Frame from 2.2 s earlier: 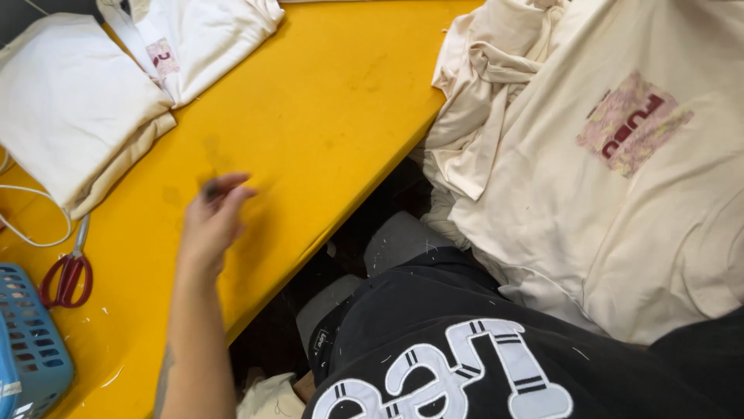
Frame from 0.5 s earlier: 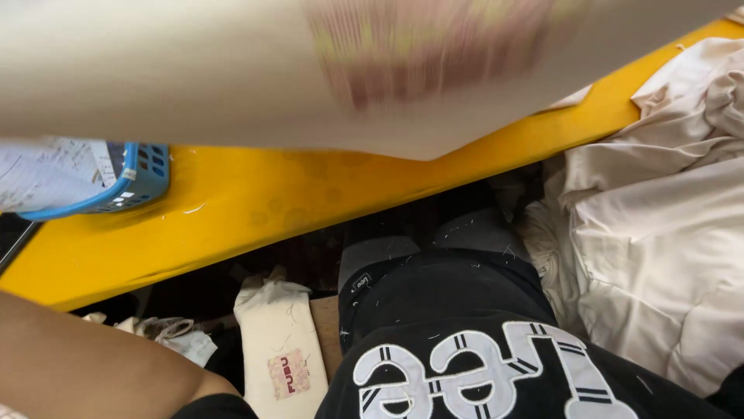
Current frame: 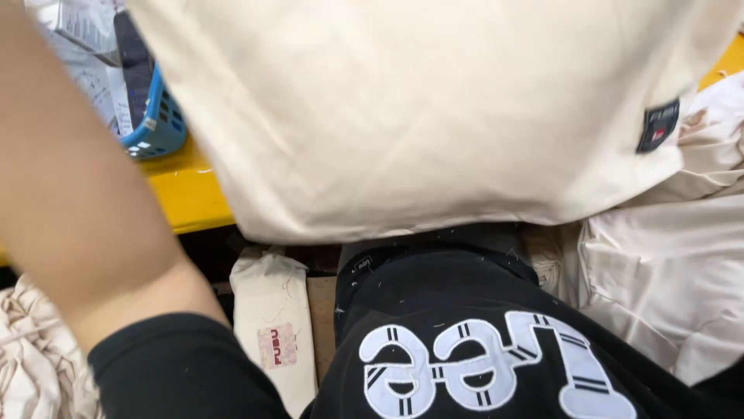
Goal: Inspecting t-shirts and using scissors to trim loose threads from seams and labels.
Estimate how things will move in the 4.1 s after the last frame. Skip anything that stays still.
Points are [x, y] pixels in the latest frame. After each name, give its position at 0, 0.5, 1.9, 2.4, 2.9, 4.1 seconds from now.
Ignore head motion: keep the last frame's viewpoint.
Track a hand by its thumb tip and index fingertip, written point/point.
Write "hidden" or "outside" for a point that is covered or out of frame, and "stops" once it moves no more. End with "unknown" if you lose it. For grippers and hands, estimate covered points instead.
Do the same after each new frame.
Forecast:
cream FUBU t-shirt: hidden [429, 80] hidden [385, 138] [402, 132] [402, 132]
pink thread snips: hidden [261, 124] hidden [245, 144] [358, 224] hidden

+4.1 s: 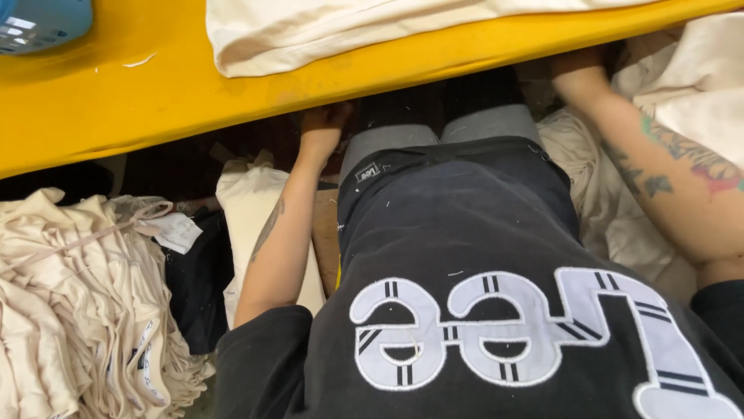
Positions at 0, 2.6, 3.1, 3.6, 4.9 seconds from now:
cream FUBU t-shirt: [360, 26] outside outside outside outside
pink thread snips: hidden [150, 50] [180, 68] hidden hidden
left hand: [374, 135]/[366, 144] [141, 22]/outside [185, 44]/[173, 12] outside [198, 20]/[177, 2]

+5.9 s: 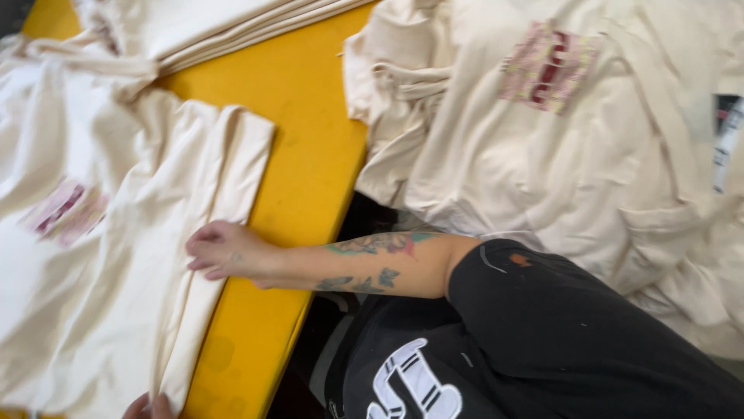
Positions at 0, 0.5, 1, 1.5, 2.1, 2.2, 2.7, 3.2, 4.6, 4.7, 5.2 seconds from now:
cream FUBU t-shirt: [110, 239] [113, 295] [129, 288] [135, 283] [145, 277] [142, 284] [122, 290] [124, 287] [115, 288] stops
red-handled scissors: outside outside outside outside outside outside [159, 342] [175, 306] [175, 299] stops
left hand: [158, 388]/[147, 389] outside outside outside outside outside [176, 381]/[143, 351] [167, 351]/[157, 317] [160, 341]/[159, 314] [161, 339]/[159, 308] [179, 333]/[159, 313]
right hand: [186, 249]/[189, 242] [175, 281]/[165, 282] [204, 254]/[204, 241] [187, 250]/[193, 242] [193, 255]/[189, 232] [193, 256]/[185, 240] [192, 261]/[186, 243] [194, 261]/[185, 245] [193, 250]/[186, 237] stops

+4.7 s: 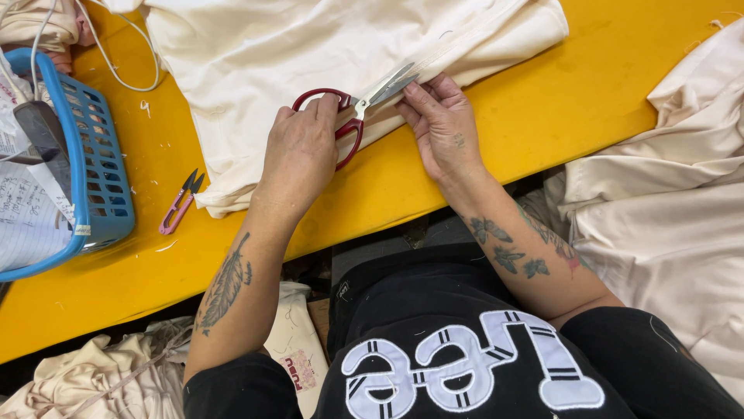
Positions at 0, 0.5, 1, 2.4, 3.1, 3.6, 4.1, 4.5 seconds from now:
cream FUBU t-shirt: [331, 58] [334, 57] [328, 62] [326, 59] [350, 81] [356, 100] [361, 114] [364, 125]
red-handled scissors: [353, 109] [350, 107] [337, 119] [328, 99] [180, 140] [170, 147] stops
left hand: [317, 133]/[338, 107] [330, 141]/[330, 111] [311, 155]/[321, 119] [314, 133]/[319, 102] [177, 152]/[158, 140] [233, 203]/[218, 185] [186, 230]/[181, 213] [187, 231]/[174, 219]
right hand: [406, 88]/[413, 69] [409, 85]/[416, 70] [410, 82]/[416, 62] [403, 91]/[418, 61] [489, 131]/[494, 104] [547, 46]/[571, 27] [607, 154]/[596, 135] [633, 119]/[626, 108]

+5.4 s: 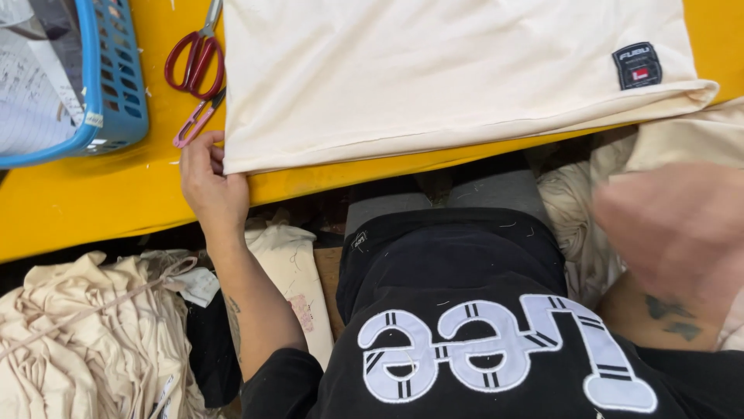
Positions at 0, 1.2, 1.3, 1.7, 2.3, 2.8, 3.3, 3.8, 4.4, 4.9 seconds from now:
cream FUBU t-shirt: [448, 70] [438, 83] [446, 86] [433, 81] [429, 64] [467, 36] [407, 26] [410, 23] [417, 33] [417, 35]
left hand: [231, 147]/[223, 137] [356, 189]/[365, 170] [332, 185]/[345, 167] [253, 158]/[256, 140] [374, 204]/[375, 193] [437, 76]/[434, 45] [306, 80]/[309, 88] [320, 108]/[320, 106] [305, 109]/[305, 109] [249, 89]/[244, 83]
right hand: [639, 248]/[638, 260] [647, 140]/[661, 116] [651, 144]/[659, 98] [649, 82]/[642, 68] [299, 179]/[313, 134] outside outside outside outside [463, 17]/outside

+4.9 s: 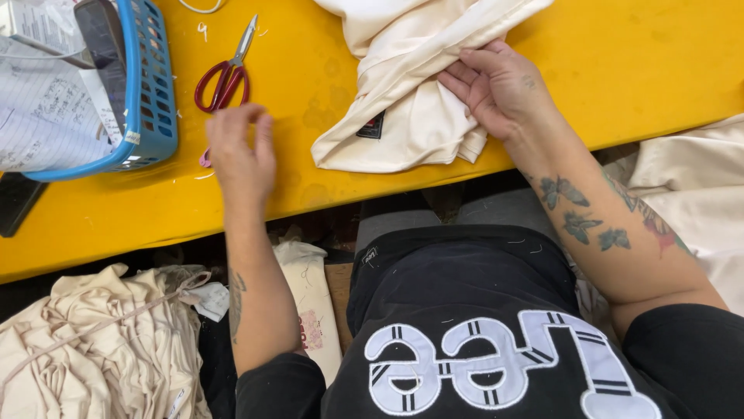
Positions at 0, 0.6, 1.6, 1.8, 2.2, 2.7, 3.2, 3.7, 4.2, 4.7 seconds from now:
cream FUBU t-shirt: [418, 70] [418, 79] [421, 51] [421, 41] [419, 44] [417, 46] [417, 45] [417, 45] [416, 42] [422, 42]
red-handled scissors: [229, 72] [232, 70] [390, 92] [397, 82] [402, 75] [404, 71] [403, 72] [407, 69] [417, 62] [401, 54]
left hand: [265, 119]/[261, 113] [225, 93]/[210, 81] [373, 126]/[372, 96] [375, 114]/[377, 87] [378, 96]/[381, 79] [376, 88]/[374, 84] [382, 87]/[374, 84] [389, 83]/[375, 83] [404, 79]/[387, 73] [391, 78]/[377, 74]
right hand: [460, 54]/[464, 36] [439, 62]/[447, 40] [465, 46]/[468, 25] [461, 52]/[467, 29] [459, 55]/[465, 34] [459, 54]/[464, 32] [467, 48]/[466, 29] [475, 41]/[479, 22] stops

